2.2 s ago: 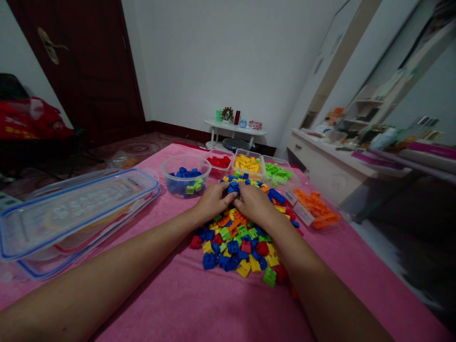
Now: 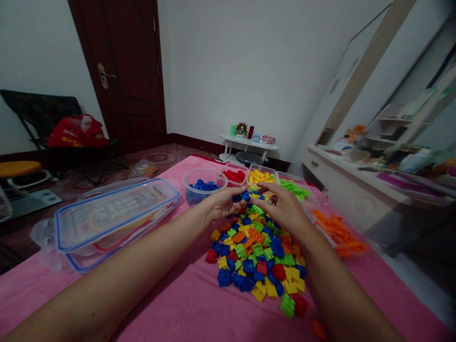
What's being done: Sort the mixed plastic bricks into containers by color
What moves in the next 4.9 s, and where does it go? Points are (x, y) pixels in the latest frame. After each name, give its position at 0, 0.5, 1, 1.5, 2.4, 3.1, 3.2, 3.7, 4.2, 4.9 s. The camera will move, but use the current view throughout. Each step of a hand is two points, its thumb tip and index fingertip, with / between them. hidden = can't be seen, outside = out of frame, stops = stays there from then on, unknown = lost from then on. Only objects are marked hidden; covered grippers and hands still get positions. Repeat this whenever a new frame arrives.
light green brick: hidden hidden hidden (263, 212) (256, 204) (296, 182) (296, 183) hidden hidden hidden
left hand: (248, 186)/(248, 190) (219, 169)/(221, 163) (254, 216)/(260, 213) (259, 228)/(266, 224) (254, 198)/(256, 204) (252, 214)/(257, 213) (253, 214)/(257, 214) (253, 214)/(257, 213) (252, 214)/(257, 213) (251, 216)/(257, 205)
right hand: (257, 199)/(256, 184) (263, 204)/(259, 198) (262, 216)/(259, 207) (259, 217)/(256, 209) (253, 212)/(251, 199) (293, 189)/(294, 177) (295, 191)/(295, 179) (286, 199)/(284, 197) (288, 209)/(284, 204) (255, 203)/(253, 201)

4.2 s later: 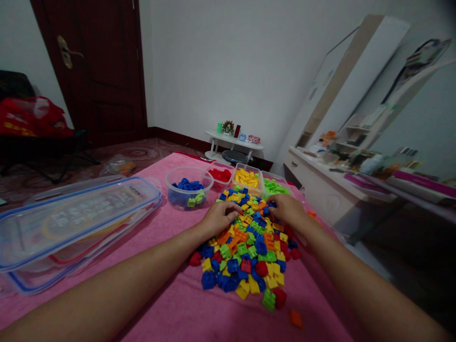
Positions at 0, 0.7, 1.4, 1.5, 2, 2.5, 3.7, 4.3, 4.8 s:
right hand: (271, 208)/(267, 203) (240, 203)/(238, 201) (257, 220)/(260, 211) (257, 221)/(261, 214) (256, 218)/(263, 216) (257, 216)/(262, 216) (250, 214)/(255, 213) stops

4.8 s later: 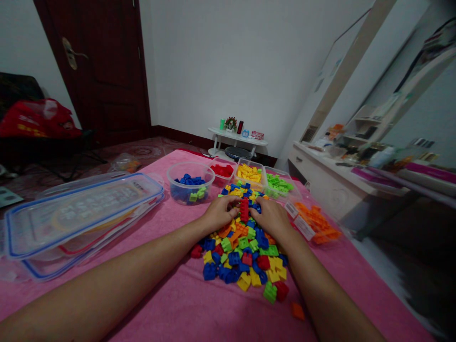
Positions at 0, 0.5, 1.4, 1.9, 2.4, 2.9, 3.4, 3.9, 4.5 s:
left hand: (237, 211)/(243, 202) (237, 211)/(243, 201) (238, 211)/(243, 202) (238, 211)/(244, 203) (238, 211)/(243, 202) (238, 210)/(243, 202) (238, 211)/(243, 203) (231, 206)/(238, 207) (222, 175)/(226, 173)
right hand: (252, 209)/(257, 207) (252, 208)/(256, 207) (253, 208)/(257, 208) (253, 208)/(257, 207) (252, 208)/(256, 207) (253, 208)/(257, 206) (259, 208)/(260, 210) (255, 202)/(257, 209) (249, 211)/(244, 203)

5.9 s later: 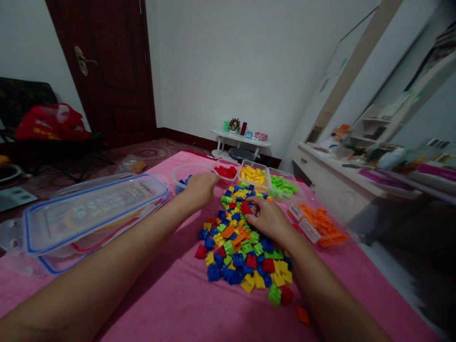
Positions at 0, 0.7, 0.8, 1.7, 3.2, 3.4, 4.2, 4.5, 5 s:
long red brick: (247, 209) (243, 175) (240, 157) hidden hidden hidden hidden hidden hidden
bunch of long blue bricks: (256, 225) (256, 225) (256, 225) (265, 219) (265, 204) (262, 207) (254, 203) (245, 175) (207, 156)
left hand: (210, 188)/(216, 182) (248, 175)/(247, 170) (244, 163)/(244, 157) (249, 215)/(254, 212) (251, 201)/(258, 200) (256, 190)/(263, 201) (261, 188)/(264, 195) (251, 163)/(251, 170) (214, 154)/(212, 151)
right hand: (250, 215)/(246, 201) (257, 201)/(257, 185) (263, 197)/(264, 185) (270, 228)/(263, 216) (260, 208)/(260, 205) (255, 208)/(252, 202) (261, 193)/(259, 190) (265, 189)/(263, 192) (265, 189)/(263, 193)

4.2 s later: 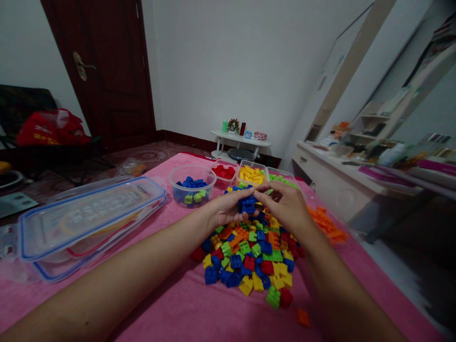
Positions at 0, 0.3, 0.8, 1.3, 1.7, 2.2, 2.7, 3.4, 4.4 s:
bunch of long blue bricks: (247, 203) (238, 175) (201, 157) (201, 171) (201, 176) (201, 179) hidden hidden hidden
left hand: (258, 188)/(261, 195) (246, 163)/(247, 170) (210, 154)/(208, 151) (209, 170)/(205, 168) (209, 178)/(205, 178) (210, 182)/(207, 178) (210, 165)/(211, 164) unknown
right hand: (257, 193)/(256, 190) (262, 189)/(260, 192) (262, 189)/(259, 193) (261, 190)/(259, 193) (259, 193)/(258, 197) (256, 203)/(254, 205) (255, 208)/(252, 205) (255, 220)/(251, 215) (253, 220)/(250, 216)

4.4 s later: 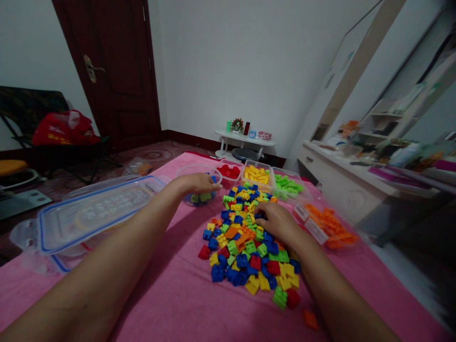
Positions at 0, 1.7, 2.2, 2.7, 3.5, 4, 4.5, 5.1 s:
left hand: (223, 186)/(212, 193) (217, 195)/(204, 189) (222, 191)/(205, 186) (220, 177)/(206, 185) (207, 194)/(204, 196) (211, 194)/(205, 196) unknown

